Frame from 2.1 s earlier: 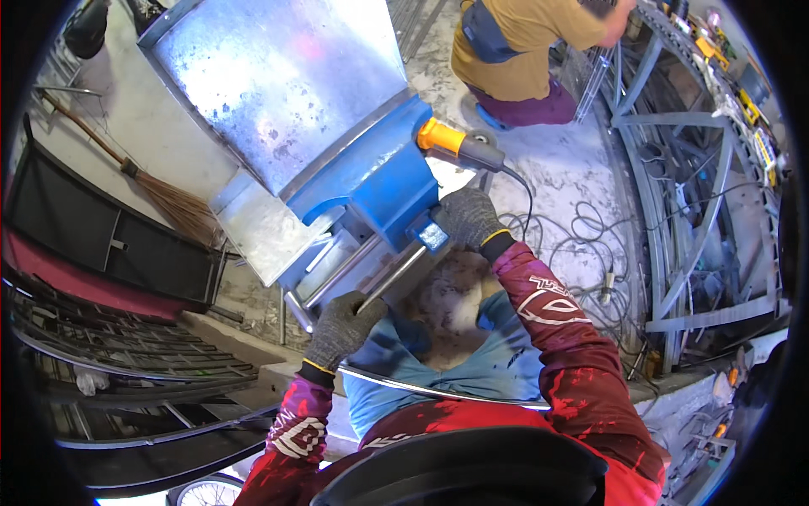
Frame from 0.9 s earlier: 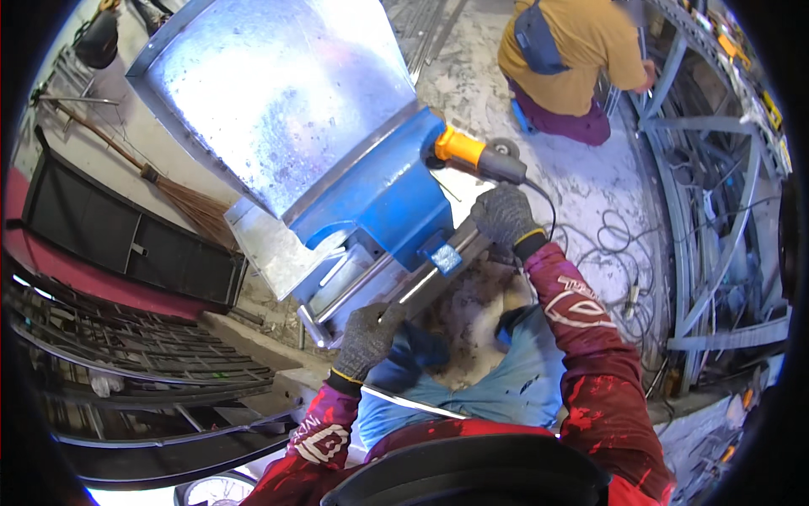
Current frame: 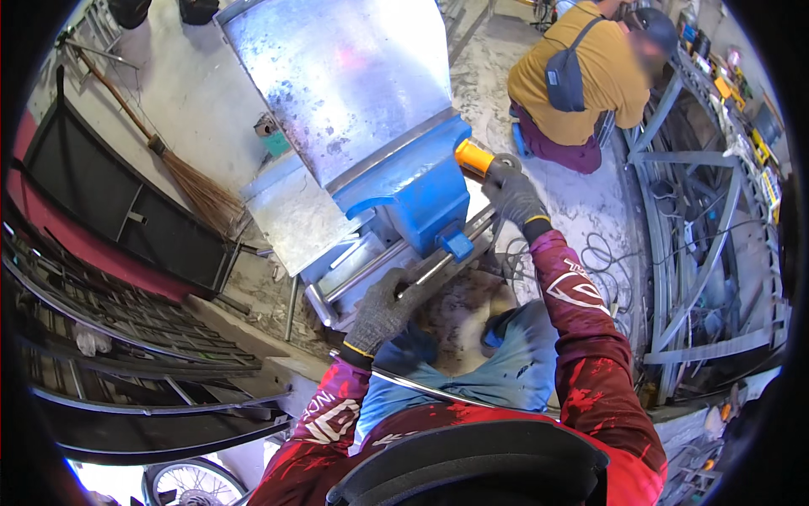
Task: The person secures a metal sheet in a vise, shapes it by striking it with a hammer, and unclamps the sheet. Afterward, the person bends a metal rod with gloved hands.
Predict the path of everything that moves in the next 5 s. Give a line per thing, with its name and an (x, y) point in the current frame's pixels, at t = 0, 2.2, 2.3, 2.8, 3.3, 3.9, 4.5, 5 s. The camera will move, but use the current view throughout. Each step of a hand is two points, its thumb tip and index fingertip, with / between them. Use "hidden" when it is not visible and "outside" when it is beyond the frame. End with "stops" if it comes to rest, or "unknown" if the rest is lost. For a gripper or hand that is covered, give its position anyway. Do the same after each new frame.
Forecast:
shiny metal sheet tray: (341, 78) (353, 99) (349, 99) (347, 96) (329, 78) (327, 113) (375, 141) (353, 101)
steel vise handle bar: (442, 261) (443, 258) (443, 258) (443, 258) (443, 258) (434, 257) (458, 255) (440, 264)
left hand: (417, 289)/(412, 279) (339, 147)/(337, 153) (340, 148)/(335, 155) (333, 145)/(336, 158) (316, 132)/(311, 119) (314, 140)/(308, 128) (323, 132)/(322, 122) (324, 134)/(321, 126)
right hand: (488, 183)/(493, 185) (434, 57)/(442, 73) (431, 57)/(440, 74) (427, 59)/(435, 72) (522, 128)/(522, 138) (494, 179)/(491, 178) (354, 270)/(337, 260) (348, 287)/(336, 271)

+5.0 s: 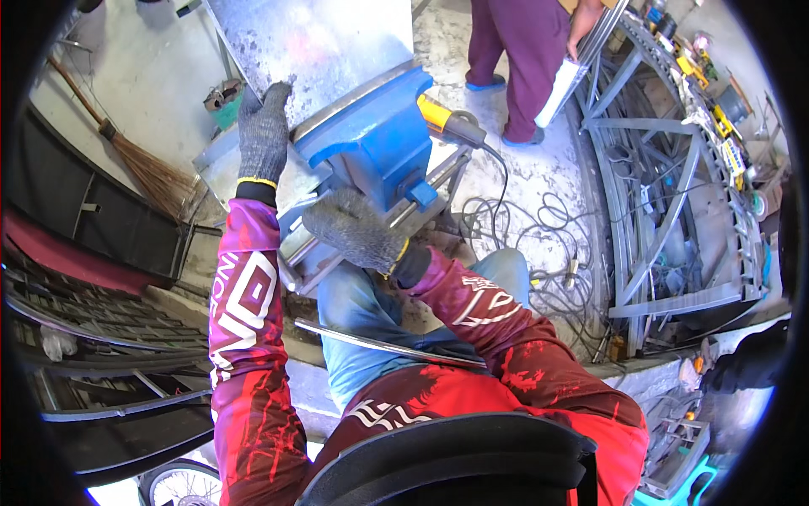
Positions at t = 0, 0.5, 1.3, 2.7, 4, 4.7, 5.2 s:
shiny metal sheet tray: (316, 48) (311, 40) (301, 36) outside (274, 142) (287, 204) (230, 263)
steel vise handle bar: (407, 210) (396, 210) (382, 223) (404, 217) (410, 224) (444, 172) (444, 172)
left hand: (282, 88)/(278, 81) (282, 85)/(278, 74) (277, 92)/(275, 83) (167, 69)/(170, 68) (270, 200)/(248, 191) (200, 292)/(226, 252) (178, 328)/(188, 308)
right hand: (311, 243)/(299, 227) (302, 271)/(302, 266) (303, 274)/(309, 267) (443, 165)/(447, 157) (431, 142)/(424, 136) (356, 219)/(348, 185) (306, 240)/(292, 206)

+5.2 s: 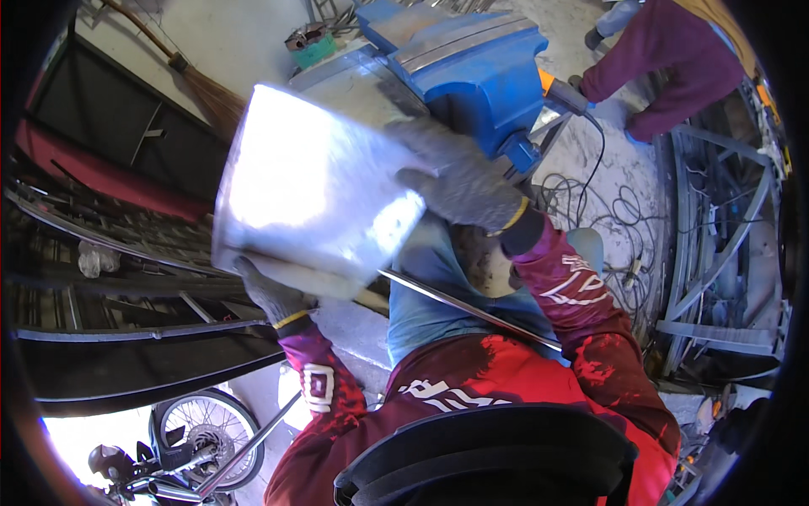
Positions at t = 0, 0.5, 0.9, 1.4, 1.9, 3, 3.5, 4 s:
shiny metal sheet tray: (316, 190) (270, 113) (342, 137) (340, 126) (351, 117) stops
left hand: (239, 257)/(252, 238) (206, 53)/(201, 73) (319, 67)/(301, 63) (300, 50)/(296, 50) (344, 207)/(341, 209) (450, 258)/(446, 251) (450, 261)/(447, 257) (473, 301)/(469, 289)
right hand: (405, 176)/(394, 140) (594, 248)/(593, 239) (597, 245)/(593, 239) (597, 236)/(590, 230) (590, 224)/(592, 217) (591, 334)/(590, 328) (575, 320)/(573, 314) (575, 285)/(575, 280)

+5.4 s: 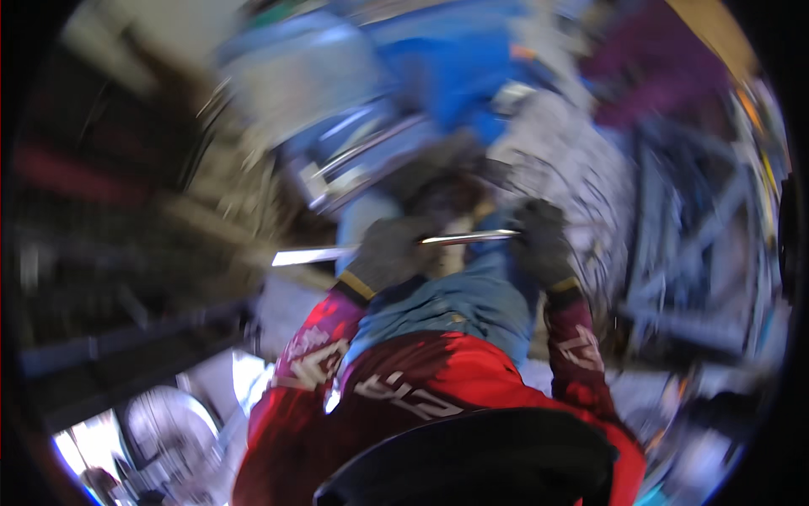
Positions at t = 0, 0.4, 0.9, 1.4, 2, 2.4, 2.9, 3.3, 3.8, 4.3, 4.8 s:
long steel tube: (423, 243) (481, 233) (475, 238) (479, 238) (486, 237) stops
left hand: (433, 246)/(430, 234) (436, 232)/(432, 223) (437, 211)/(431, 216) (441, 211)/(434, 216) (433, 212)/(424, 210) (433, 209)/(420, 210) (431, 211)/(420, 210) (434, 208)/(421, 212) (429, 206)/(418, 211) (434, 207)/(422, 212) (436, 210)/(423, 210)
right hand: (513, 237)/(516, 215) (500, 242)/(504, 226) (518, 244)/(524, 233) (519, 243)/(526, 232) (513, 246)/(519, 225) (518, 244)/(525, 230) stops

